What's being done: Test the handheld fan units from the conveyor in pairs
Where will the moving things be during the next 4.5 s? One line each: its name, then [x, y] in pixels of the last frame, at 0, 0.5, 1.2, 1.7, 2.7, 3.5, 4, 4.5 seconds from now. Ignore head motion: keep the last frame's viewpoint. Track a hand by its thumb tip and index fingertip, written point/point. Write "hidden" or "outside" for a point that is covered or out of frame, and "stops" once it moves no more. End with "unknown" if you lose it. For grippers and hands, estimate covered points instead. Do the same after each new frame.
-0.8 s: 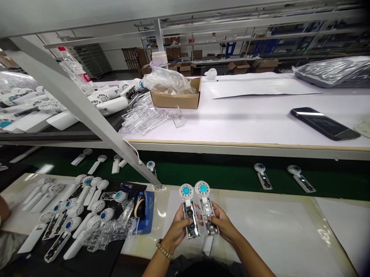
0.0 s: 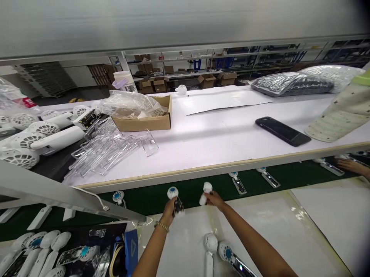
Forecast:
white handheld fan with blue hub: [175, 200] outside stops
white handheld fan with blue hub: [205, 193] [182, 208] [108, 254] stops
white handheld fan with blue hub: [210, 255] [205, 253] [199, 251] [187, 247] [185, 263] stops
white handheld fan with blue hub: [235, 262] [237, 263] [222, 264] [207, 253] [201, 263] [200, 264] [199, 269] [198, 263]
right hand: [205, 192]/[205, 193] [235, 261]/[236, 254] [220, 265]/[219, 258] [207, 251]/[204, 242] [201, 262]/[197, 249] [201, 267]/[198, 250] [200, 271]/[196, 252] [200, 267]/[196, 247]

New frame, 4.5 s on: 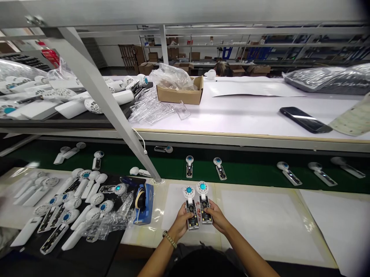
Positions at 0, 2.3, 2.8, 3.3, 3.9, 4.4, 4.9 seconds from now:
white handheld fan with blue hub: [191, 207] [189, 201] hidden hidden [188, 222] [186, 223] [191, 214]
white handheld fan with blue hub: [204, 203] [205, 203] [205, 210] [205, 219] [204, 222] [202, 223] [204, 215]
left hand: [196, 214]/[193, 201] [192, 206]/[188, 197] unknown

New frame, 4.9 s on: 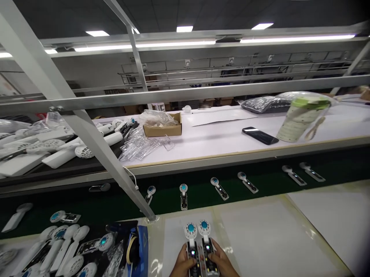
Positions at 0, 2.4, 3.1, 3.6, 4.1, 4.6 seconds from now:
white handheld fan with blue hub: [193, 249] hidden hidden [186, 245] [190, 237] [194, 228]
white handheld fan with blue hub: [208, 247] hidden hidden [204, 230] [209, 228] [208, 221]

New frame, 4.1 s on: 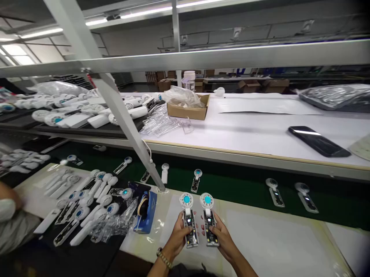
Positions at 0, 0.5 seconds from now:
white handheld fan with blue hub: [188, 219] [194, 213]
left hand: [194, 227]/[190, 211] [200, 221]/[196, 206]

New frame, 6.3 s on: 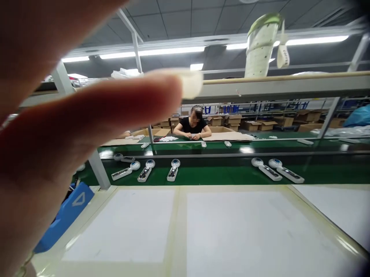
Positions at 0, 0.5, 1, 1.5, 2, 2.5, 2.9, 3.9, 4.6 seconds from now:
white handheld fan with blue hub: [146, 170] [139, 169] [144, 175] [183, 188] [185, 187] [187, 185] [187, 183] [189, 178] [190, 175]
white handheld fan with blue hub: [173, 169] [173, 169] [160, 174] [204, 174] [201, 179] [203, 176] [202, 174] [202, 171] [202, 166]

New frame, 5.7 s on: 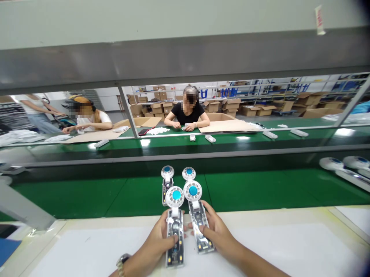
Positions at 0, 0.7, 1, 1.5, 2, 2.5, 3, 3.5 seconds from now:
white handheld fan with blue hub: [175, 225] [130, 234] [94, 193] [47, 200] stops
white handheld fan with blue hub: [198, 216] [216, 223] [216, 187] [202, 196] stops
white handheld fan with blue hub: [168, 185] [168, 185] [168, 185] [138, 190] [171, 225] [172, 220] [173, 222] [173, 224]
white handheld fan with blue hub: [189, 180] [189, 180] [189, 180] [158, 194] [207, 222] [210, 214] [211, 218] [211, 218]
left hand: [181, 236]/[181, 213] [147, 193]/[158, 200] [116, 184]/[109, 180] [151, 188]/[146, 187] [177, 216]/[176, 208] [176, 223]/[171, 205] [176, 223]/[164, 202] [177, 224]/[166, 200]
right hand: [200, 224]/[200, 202] [223, 188]/[212, 206] [221, 175]/[222, 167] [157, 200]/[161, 198] [208, 214]/[207, 202] [212, 216]/[210, 203] stops

